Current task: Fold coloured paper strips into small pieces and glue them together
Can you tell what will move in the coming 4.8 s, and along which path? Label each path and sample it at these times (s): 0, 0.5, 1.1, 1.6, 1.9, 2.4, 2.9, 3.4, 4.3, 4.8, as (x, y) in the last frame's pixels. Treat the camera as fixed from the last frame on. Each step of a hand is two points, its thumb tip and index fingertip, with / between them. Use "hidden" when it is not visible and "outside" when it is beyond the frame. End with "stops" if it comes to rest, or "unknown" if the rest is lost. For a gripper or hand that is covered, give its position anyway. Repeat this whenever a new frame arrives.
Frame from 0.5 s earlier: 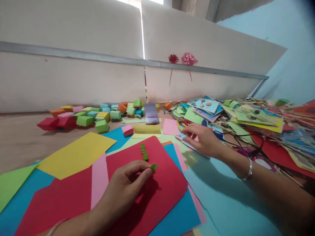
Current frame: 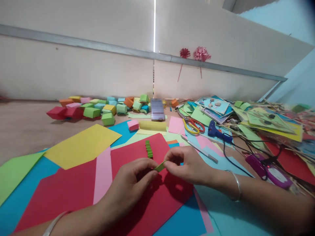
flat folded green paper strip: (160, 167) (161, 167) (158, 160) (161, 170) (162, 172) (163, 175) (160, 175) (162, 176) (162, 174) (153, 170)
silver craft knife: (200, 149) (200, 149) (191, 148) (172, 169) (172, 170) (173, 172) (179, 176) (169, 178) (172, 177) (178, 167)
left hand: (158, 170)/(160, 176) (160, 172)/(159, 177) (162, 165)/(156, 172) (164, 173)/(160, 181) (165, 175)/(163, 181) (165, 181)/(164, 184) (166, 181)/(165, 190) (164, 181)/(164, 191) (166, 183)/(163, 180) (161, 172)/(152, 175)
right hand: (168, 164)/(167, 168) (185, 134)/(184, 137) (188, 146)/(189, 154) (171, 172)/(161, 172) (169, 175)/(159, 170) (173, 172)/(161, 172) (171, 185)/(162, 171) (171, 181)/(160, 178) (170, 185)/(166, 179) (169, 182)/(170, 174)

